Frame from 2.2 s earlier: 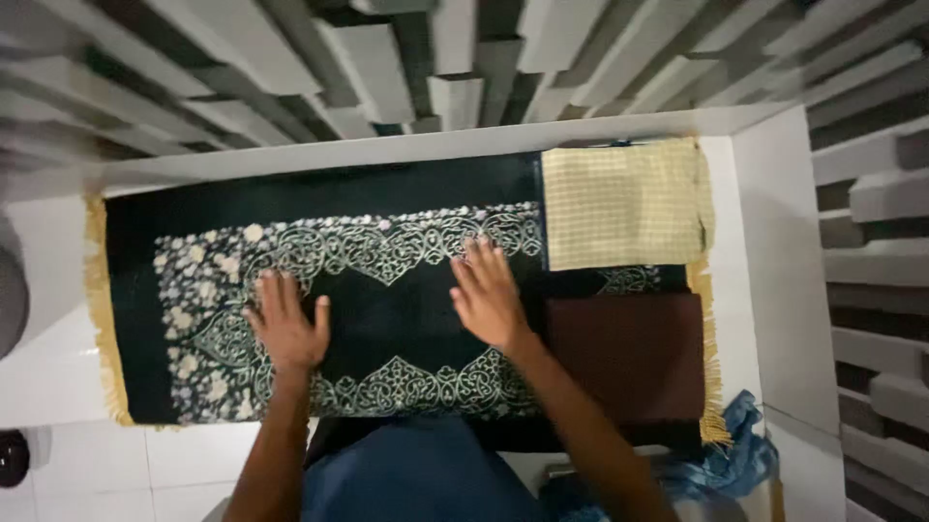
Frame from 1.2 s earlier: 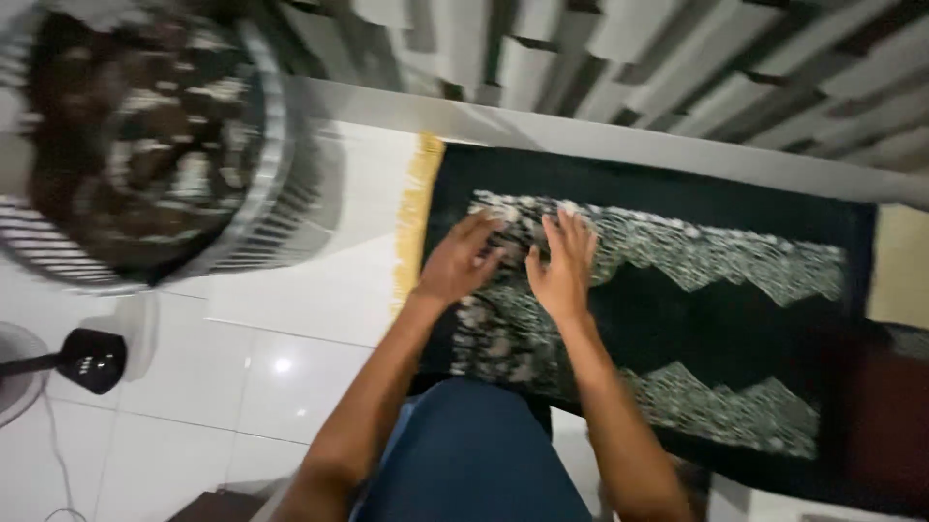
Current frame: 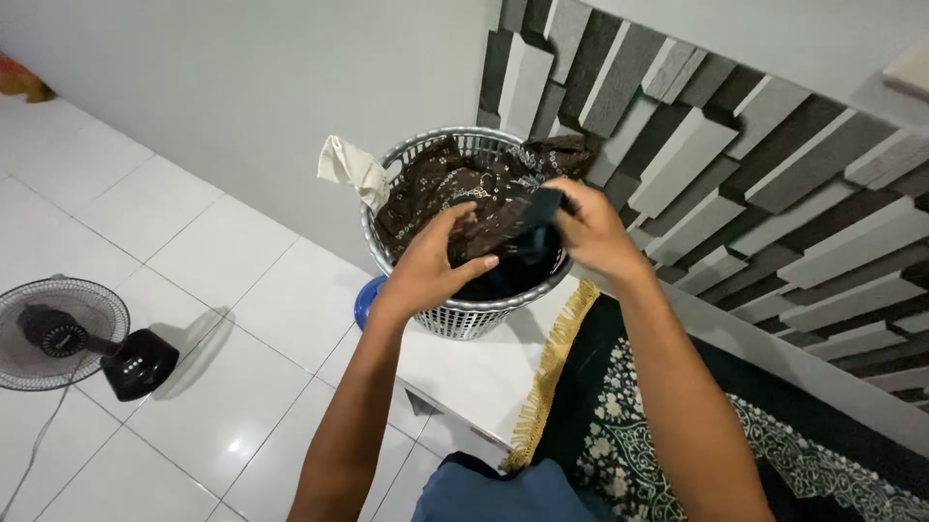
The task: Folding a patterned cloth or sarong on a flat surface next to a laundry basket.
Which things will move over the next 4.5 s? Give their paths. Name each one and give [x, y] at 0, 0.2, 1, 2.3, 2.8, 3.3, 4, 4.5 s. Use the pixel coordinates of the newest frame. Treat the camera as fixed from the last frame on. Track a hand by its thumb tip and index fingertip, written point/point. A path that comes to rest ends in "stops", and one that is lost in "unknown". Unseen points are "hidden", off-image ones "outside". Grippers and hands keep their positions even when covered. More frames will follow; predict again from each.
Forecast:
brown patterned sarong: [472, 196] [516, 188] [818, 158] outside [921, 259] outside outside [915, 289]
left hand: [492, 258]/[477, 212] [500, 249]/[489, 204] [772, 38]/[792, 45] outside outside outside outside outside
right hand: [543, 213]/[532, 209] [594, 158]/[581, 155] outside outside outside outside outside outside

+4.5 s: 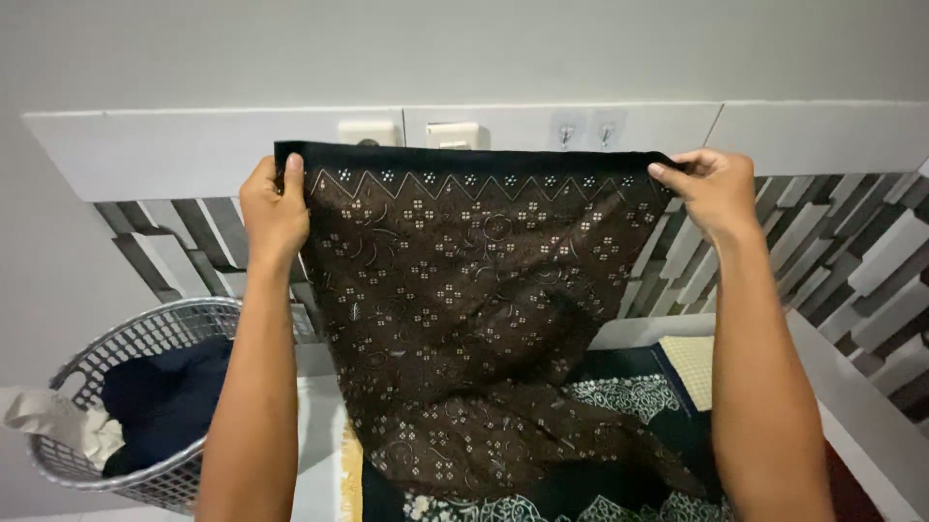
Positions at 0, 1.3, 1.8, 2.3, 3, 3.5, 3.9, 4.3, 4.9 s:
brown patterned sarong: [472, 319] [478, 506] outside outside outside [446, 424] [513, 441] [499, 358] [440, 319]
left hand: [295, 156]/[297, 175] outside outside outside [182, 475]/[170, 519] [191, 325]/[194, 343] [169, 301]/[179, 336] [269, 186]/[286, 205] [217, 153]/[235, 175]
right hand: [654, 168]/[662, 166] [535, 465]/[537, 469] outside outside [704, 384]/[708, 383] [682, 260]/[681, 256] [742, 239]/[736, 230] [664, 143]/[662, 149] [627, 156]/[625, 162]

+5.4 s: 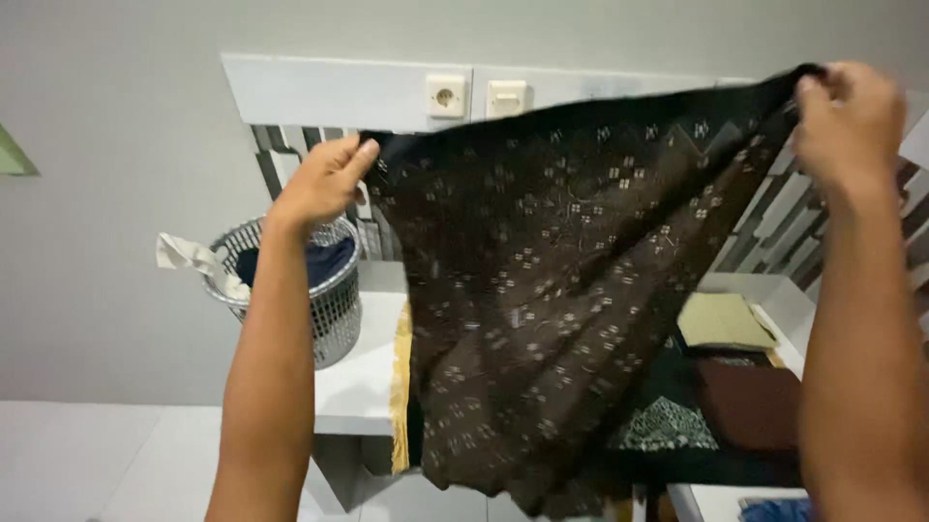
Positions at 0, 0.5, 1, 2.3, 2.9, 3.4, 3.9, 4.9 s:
brown patterned sarong: [552, 290] [562, 285] [558, 289] [509, 493] [516, 508] [517, 513] outside [505, 375]
left hand: [376, 146]/[362, 175] [323, 66]/[327, 99] [393, 99]/[409, 103] [356, 512]/[335, 498] outside outside outside [248, 252]/[267, 266]
right hand: [810, 88]/[808, 92] [834, 96]/[834, 93] [795, 109]/[794, 129] outside outside outside outside [843, 270]/[839, 287]

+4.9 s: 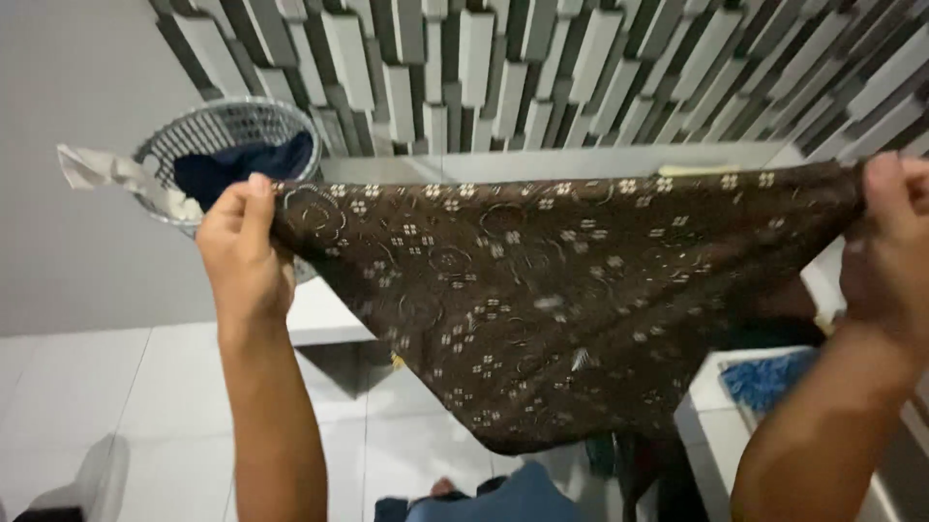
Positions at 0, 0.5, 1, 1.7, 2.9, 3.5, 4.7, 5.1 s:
brown patterned sarong: [544, 290] [561, 135] outside [565, 124] [505, 275] [508, 292] [568, 154] [596, 146]
left hand: [255, 181]/[278, 193] outside outside outside [367, 391]/[370, 396] [375, 398]/[378, 404] [334, 30]/[328, 55] outside
right hand: [872, 170]/[861, 186] outside outside outside [707, 345]/[714, 337] [684, 376]/[683, 361] [855, 58]/[876, 50] outside

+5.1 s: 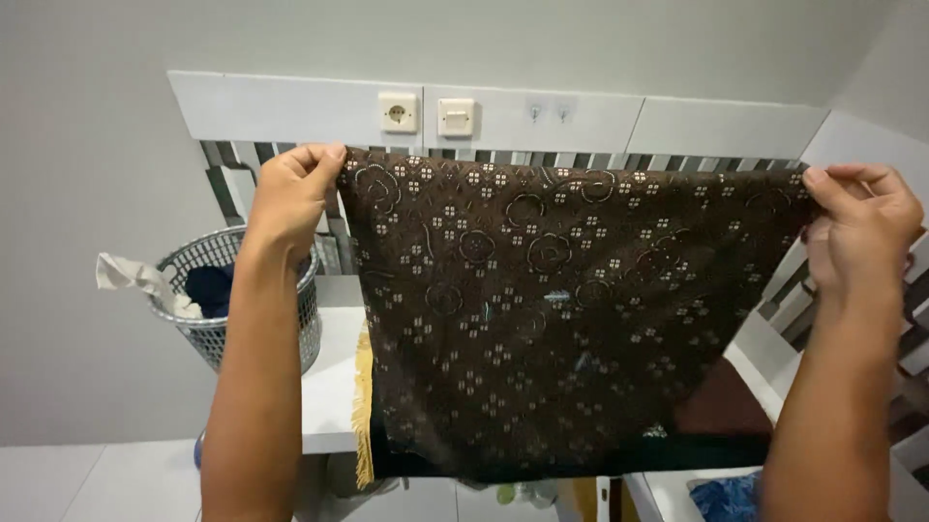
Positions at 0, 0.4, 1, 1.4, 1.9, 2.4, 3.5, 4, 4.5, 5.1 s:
brown patterned sarong: [552, 304] [567, 313] [539, 227] [516, 407] [524, 407] [511, 322] [509, 299] [521, 270] [500, 235] [523, 301]
left hand: [337, 150]/[344, 169] [380, 157]/[382, 167] [345, 160]/[351, 166] [352, 475]/[356, 481] [371, 495]/[364, 475] [347, 288]/[337, 283] [333, 157]/[330, 156] [340, 139]/[342, 135] [323, 109]/[321, 107] [268, 158]/[260, 153]
right hand: [810, 180]/[831, 174] [719, 183]/[729, 179] [773, 200]/[788, 189] [750, 472]/[747, 460] [741, 493]/[745, 464] [740, 290]/[741, 287] [733, 174]/[741, 168] [757, 174]/[760, 169] [754, 173]/[759, 166] [863, 239]/[868, 234]

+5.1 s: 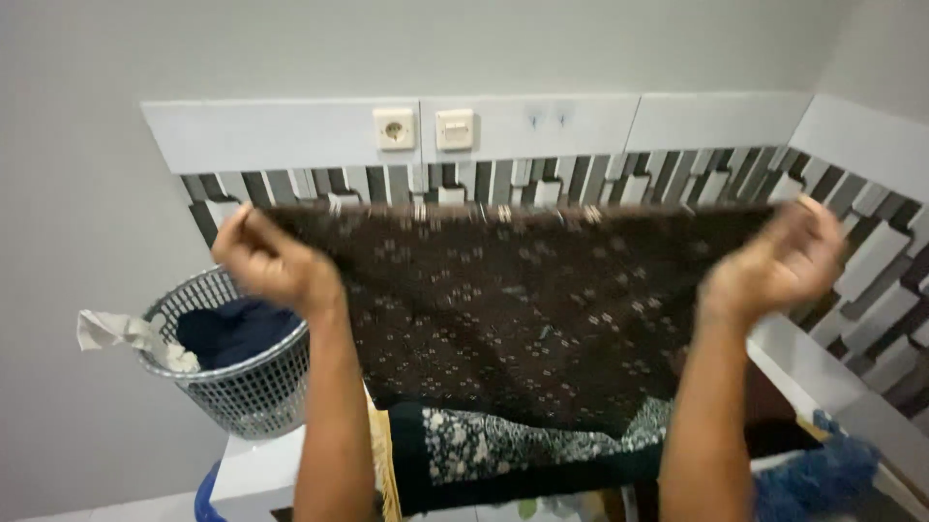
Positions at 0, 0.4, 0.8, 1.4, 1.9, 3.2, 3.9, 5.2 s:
brown patterned sarong: [515, 312] [536, 307] [520, 269] [497, 239] [474, 245] [538, 258] [514, 320] [595, 349]
left hand: [254, 214]/[246, 211] [386, 69]/[405, 70] [502, 56]/[505, 58] [483, 91]/[474, 95] [406, 106]/[404, 114] [434, 147]/[430, 153] [496, 283]/[485, 242] [497, 408]/[495, 397]
right hand: [797, 208]/[799, 204] [695, 54]/[680, 42] [525, 55]/[510, 40] [536, 295]/[526, 265] [563, 221]/[586, 204] [641, 131]/[649, 103] [533, 220]/[525, 212] [580, 235]/[600, 235]

